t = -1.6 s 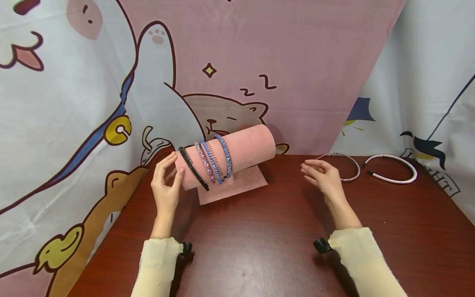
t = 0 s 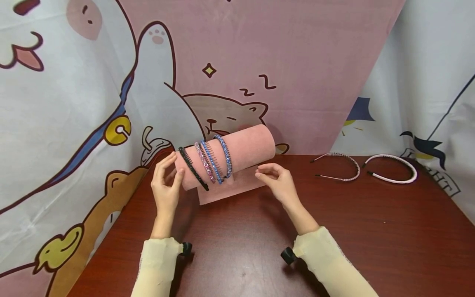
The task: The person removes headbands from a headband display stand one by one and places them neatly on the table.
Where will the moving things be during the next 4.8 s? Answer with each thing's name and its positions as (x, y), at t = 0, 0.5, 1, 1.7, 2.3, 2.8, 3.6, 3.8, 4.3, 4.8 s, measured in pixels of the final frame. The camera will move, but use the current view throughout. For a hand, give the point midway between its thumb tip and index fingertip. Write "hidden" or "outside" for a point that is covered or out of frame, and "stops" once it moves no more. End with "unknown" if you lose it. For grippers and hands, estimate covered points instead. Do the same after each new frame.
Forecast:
dark blue rhinestone headband: (226, 153) (226, 153) (227, 154) (231, 150) (249, 142) (275, 135) (303, 131) (310, 132) (312, 143) (309, 155)
right hand: (262, 171) (246, 173) (235, 172) (240, 170) (259, 163) (282, 157) (306, 155) (312, 155) (317, 164) (314, 171)

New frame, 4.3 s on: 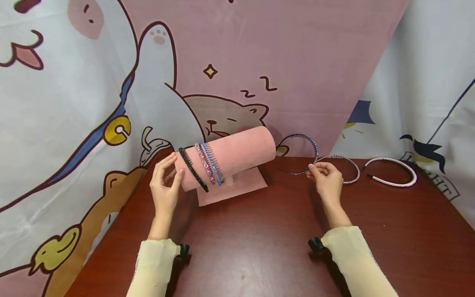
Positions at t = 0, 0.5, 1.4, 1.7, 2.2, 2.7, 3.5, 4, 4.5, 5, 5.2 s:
dark blue rhinestone headband: (314, 145) (311, 157) (310, 164) (309, 164) stops
right hand: (317, 166) (314, 173) (311, 176) (310, 176) (309, 176) (306, 173) (290, 164) (266, 165) (242, 175) (228, 181) (226, 180)

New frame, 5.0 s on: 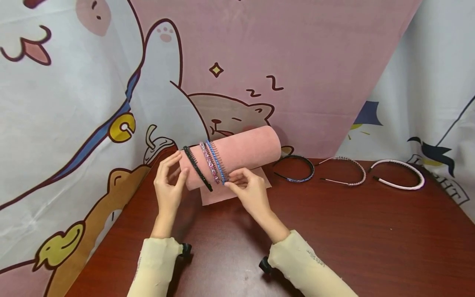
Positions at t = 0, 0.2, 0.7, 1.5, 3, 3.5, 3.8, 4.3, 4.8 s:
light blue beaded headband: (217, 163) (217, 162) (222, 158) (242, 147) (295, 135) (309, 132) (323, 129) (340, 129) (354, 133)
right hand: (232, 180) (231, 179) (236, 175) (255, 166) (302, 154) (315, 151) (327, 149) (344, 149) (358, 155)

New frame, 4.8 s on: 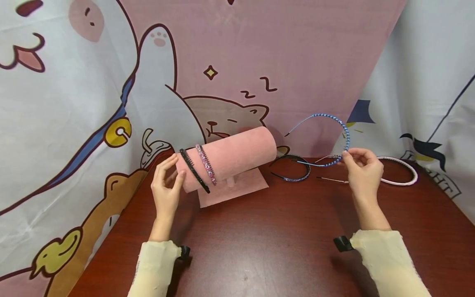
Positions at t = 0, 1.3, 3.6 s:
light blue beaded headband: (347, 131) (406, 151) hidden
right hand: (351, 152) (410, 173) unknown

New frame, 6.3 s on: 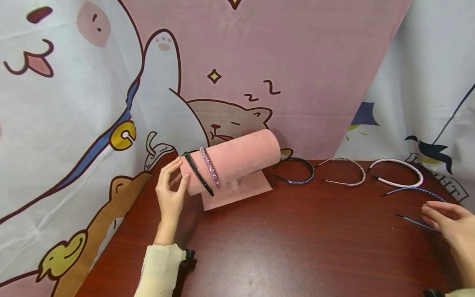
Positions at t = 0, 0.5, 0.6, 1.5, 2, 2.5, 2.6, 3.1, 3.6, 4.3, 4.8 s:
pink rhinestone headband: (211, 167) (211, 167) (211, 167) (211, 167) (211, 167) (211, 167) (211, 167) (211, 167) (213, 163) (226, 157) (243, 151)
right hand: (433, 206) (402, 202) (396, 201) (349, 193) (309, 186) (262, 183) (254, 183) (225, 185) (225, 184) (239, 176) (254, 169)

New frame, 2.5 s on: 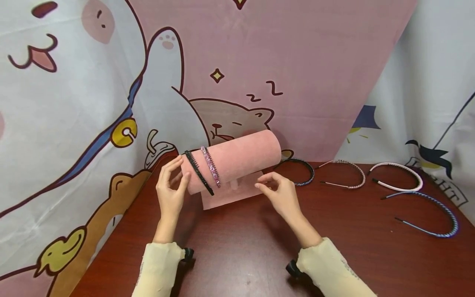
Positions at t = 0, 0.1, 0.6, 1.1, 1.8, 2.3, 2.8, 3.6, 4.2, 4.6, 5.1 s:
pink rhinestone headband: (212, 167) (212, 167) (212, 166) (214, 162) (227, 157) (244, 151) (265, 145) (288, 140) (320, 141) (334, 145) (348, 155)
right hand: (263, 183) (254, 183) (225, 184) (226, 183) (240, 176) (255, 169) (273, 163) (295, 159) (322, 161) (335, 166) (350, 179)

